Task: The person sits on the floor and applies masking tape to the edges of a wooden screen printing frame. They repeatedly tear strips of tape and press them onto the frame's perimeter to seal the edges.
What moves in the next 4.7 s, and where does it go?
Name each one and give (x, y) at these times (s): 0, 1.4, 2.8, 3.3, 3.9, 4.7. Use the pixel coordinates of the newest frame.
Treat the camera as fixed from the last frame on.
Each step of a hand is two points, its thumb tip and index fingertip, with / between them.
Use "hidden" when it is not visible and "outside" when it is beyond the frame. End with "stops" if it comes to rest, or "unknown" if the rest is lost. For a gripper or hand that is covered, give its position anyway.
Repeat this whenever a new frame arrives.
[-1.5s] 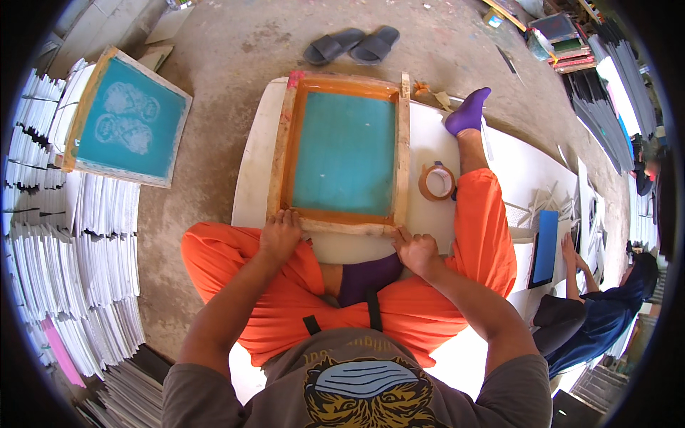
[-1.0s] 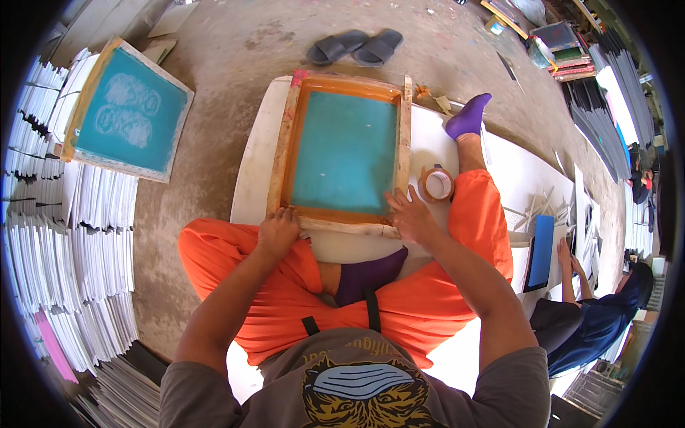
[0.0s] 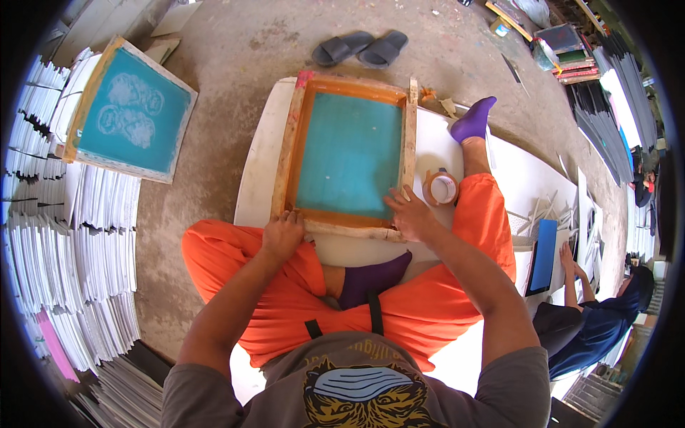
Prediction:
wooden screen printing frame with plain teal mesh and pink corner: (349, 155) (335, 156) (337, 141) (340, 141) (347, 145) (356, 147)
roll of brown tape: (441, 188) (441, 188) (441, 188) (446, 190) (448, 208) (388, 205)
left hand: (297, 227)/(295, 218) (265, 181)/(238, 175) (268, 167)/(261, 172) (279, 180)/(261, 169) (283, 175)/(268, 158) (363, 178)/(371, 175)
right hand: (394, 226)/(395, 224) (372, 187)/(390, 184) (416, 164)/(428, 163) (432, 209)/(441, 202) (452, 230)/(453, 218) (401, 226)/(399, 212)

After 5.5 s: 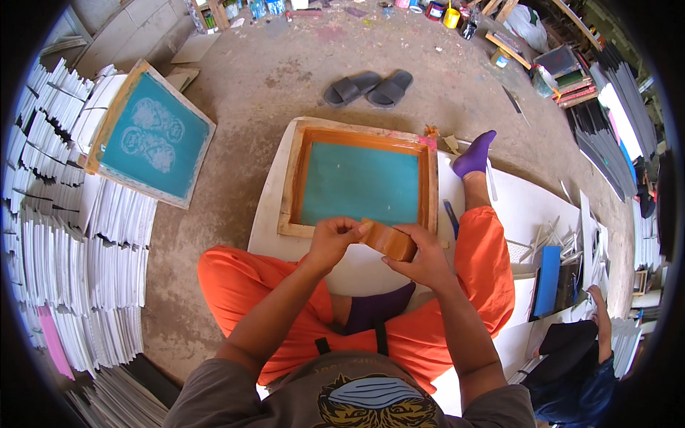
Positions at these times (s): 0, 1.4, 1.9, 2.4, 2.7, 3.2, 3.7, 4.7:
roll of brown tape: (390, 242) (428, 244) (453, 233) (463, 238) (469, 241) (453, 261) (437, 271) (409, 281)
strip of brown tape: hidden (354, 233) (354, 218) (347, 219) (347, 225) (348, 244) (346, 252) (322, 255)
left hand: (364, 226)/(362, 232) (290, 213)/(294, 218) (259, 197)/(264, 194) (233, 192)/(237, 188) (233, 202)/(238, 200) (248, 218)/(252, 219) (261, 227)/(259, 230) (240, 219)/(236, 224)
right hand: (386, 261)/(395, 229) (420, 260)/(423, 235) (443, 245)/(450, 218) (459, 249)/(462, 225) (450, 263)/(458, 229) (443, 277)/(448, 250) (434, 281)/(437, 262) (409, 279)/(408, 274)

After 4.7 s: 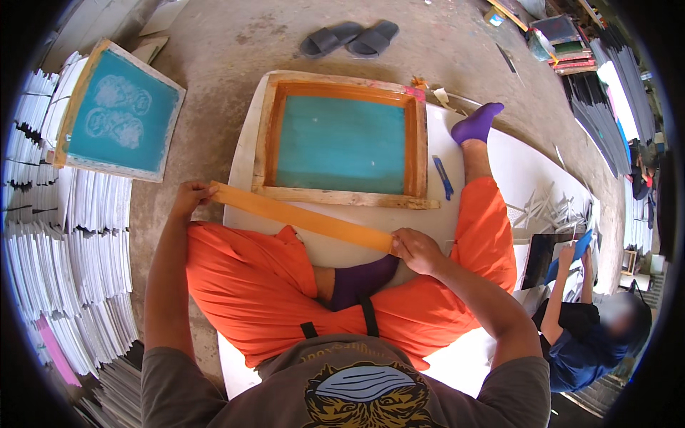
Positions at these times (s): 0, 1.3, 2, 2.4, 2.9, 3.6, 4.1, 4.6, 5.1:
roll of brown tape: (397, 244) (442, 185) (430, 194) (434, 189) (443, 197) stops
blue utility knife: (443, 178) (443, 178) (443, 178) (443, 178) (444, 164) (426, 199) (422, 197) stops
strip of brown tape: (302, 218) (342, 185) (337, 190) stops
left hand: (215, 186)/(211, 192) (250, 184)/(248, 185) (251, 180)/(250, 183) stops
right hand: (397, 242)/(396, 237) (438, 193)/(441, 185) (430, 211)/(437, 195) (426, 196)/(434, 185) (445, 172)/(454, 165) (427, 211)/(431, 200) (425, 209)/(426, 193) (424, 208)/(426, 190) (422, 213)/(426, 199)

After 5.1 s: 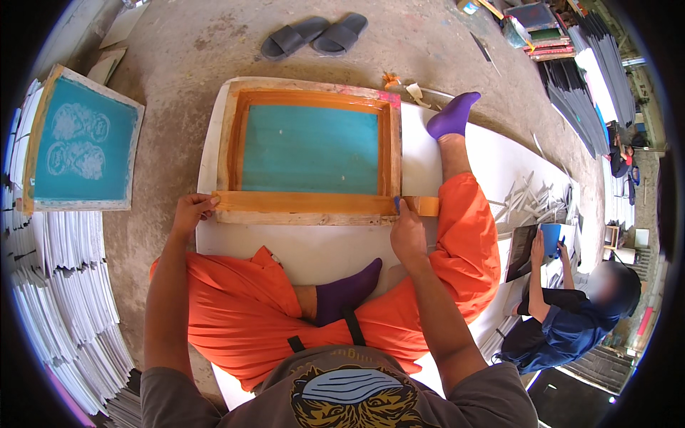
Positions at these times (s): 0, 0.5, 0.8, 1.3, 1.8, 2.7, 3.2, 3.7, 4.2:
roll of brown tape: (427, 207) (427, 207) (427, 207) (427, 207) (427, 207) (427, 207) (427, 207) (427, 207) (419, 219)
blue utility knife: (398, 203) (397, 215) (398, 223) (405, 211) (398, 216) (398, 214) (408, 199) (421, 172) (421, 174)
strip of brown tape: (307, 203) (306, 204) (306, 205) (301, 200) (301, 201) (303, 201) (303, 203) (301, 203) (245, 176)
left hand: (215, 198)/(215, 202) (217, 196)/(216, 200) (217, 194)/(217, 199) (205, 186)/(207, 187) (213, 193)/(212, 195) (215, 194)/(215, 196) (213, 195)/(213, 198) (207, 192)/(208, 192) (163, 156)/(164, 156)
right hand: (401, 219)/(403, 203) (402, 227)/(402, 210) (404, 233)/(402, 219) (408, 218)/(408, 209) (405, 218)/(403, 213) (405, 213)/(402, 209) (410, 201)/(407, 196) (418, 171)/(428, 166) (407, 204)/(413, 201)

